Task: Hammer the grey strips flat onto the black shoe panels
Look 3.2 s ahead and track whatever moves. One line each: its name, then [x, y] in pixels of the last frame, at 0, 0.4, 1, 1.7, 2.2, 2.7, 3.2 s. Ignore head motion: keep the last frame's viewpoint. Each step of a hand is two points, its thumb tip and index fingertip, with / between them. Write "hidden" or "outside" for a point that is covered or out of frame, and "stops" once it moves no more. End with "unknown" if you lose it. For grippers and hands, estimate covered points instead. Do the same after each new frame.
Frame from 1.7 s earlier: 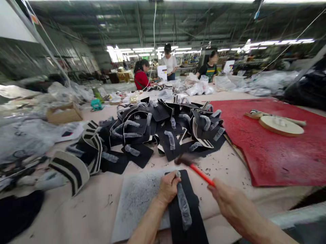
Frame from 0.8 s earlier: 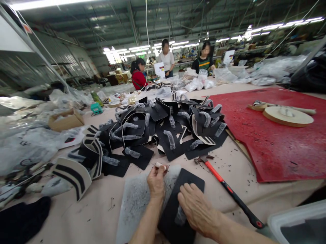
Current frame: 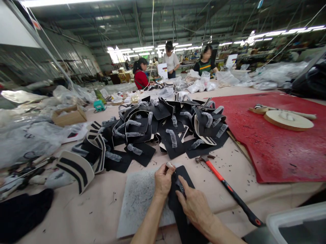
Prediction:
claw hammer with red and black handle: [225, 184] [225, 184] [225, 184] [223, 184] [235, 169] [222, 180] [224, 184]
small metal punch tool: [170, 166] [171, 170] [173, 171] [176, 174] [176, 173] [177, 174] [160, 164]
left hand: [173, 167]/[174, 167] [174, 171]/[174, 171] [176, 172]/[177, 173] [177, 177]/[181, 177] [177, 177]/[181, 176] [177, 178]/[181, 177] [161, 165]/[163, 166]
right hand: [181, 190]/[180, 177] [177, 193]/[180, 192] [178, 192]/[179, 188] [216, 175]/[217, 186] [219, 172]/[219, 177] [215, 175]/[217, 178] [192, 186]/[192, 189]

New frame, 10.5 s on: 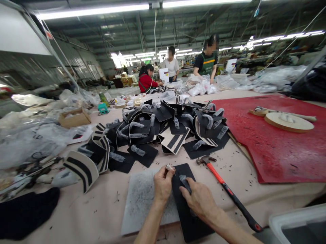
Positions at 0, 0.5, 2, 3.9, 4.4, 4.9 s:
claw hammer with red and black handle: [225, 186] [225, 186] [214, 172] hidden [227, 184] [227, 184]
small metal punch tool: [169, 168] [174, 167] [180, 170] [155, 186] stops
black panel with grey strip: [190, 201] [189, 204] [190, 202] outside hidden hidden
black panel with grey strip and striped back: [173, 140] [173, 140] [173, 140] [173, 140] [172, 137] [177, 134]
left hand: [173, 169]/[174, 169] [177, 168]/[178, 168] [181, 173]/[184, 173] [159, 187]/[160, 191] unknown
right hand: [184, 187]/[185, 182] [181, 187]/[183, 184] [206, 170]/[211, 175] unknown

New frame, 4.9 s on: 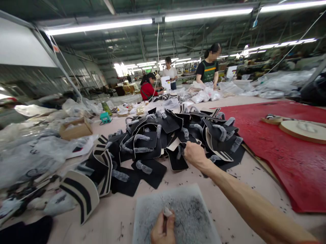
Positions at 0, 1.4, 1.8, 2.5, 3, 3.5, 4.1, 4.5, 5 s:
claw hammer with red and black handle: [257, 213] [257, 213] [257, 213] [257, 213] [257, 213] [257, 213] [260, 221] [247, 213] [253, 206]
small metal punch tool: [167, 213] [167, 215] [167, 214] [187, 187] [191, 190] [192, 191] [195, 192] stops
black panel with grey strip and striped back: [187, 147] outside outside [211, 239] [210, 238] [212, 241] stops
left hand: [172, 214]/[170, 210] [172, 216]/[170, 213] [172, 216]/[171, 213] [190, 190]/[190, 188] [194, 192]/[194, 191] [194, 194]/[196, 192] [196, 199]/[201, 199] [196, 200]/[201, 200] [197, 200]/[202, 201]
right hand: [187, 149]/[188, 149] outside [222, 219]/[219, 202] [205, 224]/[201, 219] [203, 225]/[200, 221] [201, 226]/[198, 218] [248, 215]/[253, 220] [239, 210]/[246, 217] [245, 211]/[251, 218]

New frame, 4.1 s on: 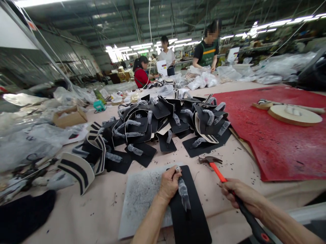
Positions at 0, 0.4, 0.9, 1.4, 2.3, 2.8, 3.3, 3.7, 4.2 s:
claw hammer with red and black handle: [229, 188] [215, 181] [224, 178] [230, 183] [230, 183] [230, 183] [230, 183] [231, 184] [223, 170]
small metal punch tool: [178, 169] [179, 171] [178, 169] [178, 171] [169, 168] [171, 166] [173, 166] [176, 169] [178, 168]
left hand: [178, 173]/[182, 174] [178, 174]/[182, 175] [179, 175]/[183, 175] [179, 174]/[182, 173] [174, 169]/[174, 170] [175, 167]/[175, 167] [176, 168]/[177, 167] [178, 171]/[181, 170] [179, 172]/[182, 173]
right hand: [220, 184]/[224, 188] [208, 178]/[214, 184] [217, 181]/[222, 186] [196, 205]/[184, 200] [183, 187]/[183, 178] [177, 186]/[182, 184] [178, 187]/[182, 185] [216, 180]/[218, 176] [213, 171]/[216, 179]

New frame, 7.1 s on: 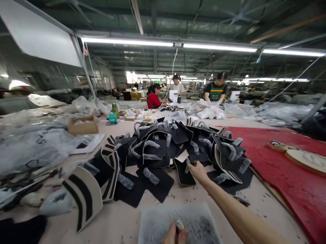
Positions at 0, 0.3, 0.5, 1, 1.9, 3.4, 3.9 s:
claw hammer with red and black handle: hidden hidden outside outside outside outside [276, 199]
small metal punch tool: hidden [179, 224] [180, 225] [185, 217] [200, 205] [206, 208] [204, 207]
black panel with grey strip: [185, 171] [186, 173] [209, 210] outside outside outside outside
right hand: [188, 163]/[190, 163] [186, 160]/[187, 160] [203, 189]/[200, 181] outside/[210, 228] outside/[210, 235] [263, 232]/outside [268, 203]/[268, 212]

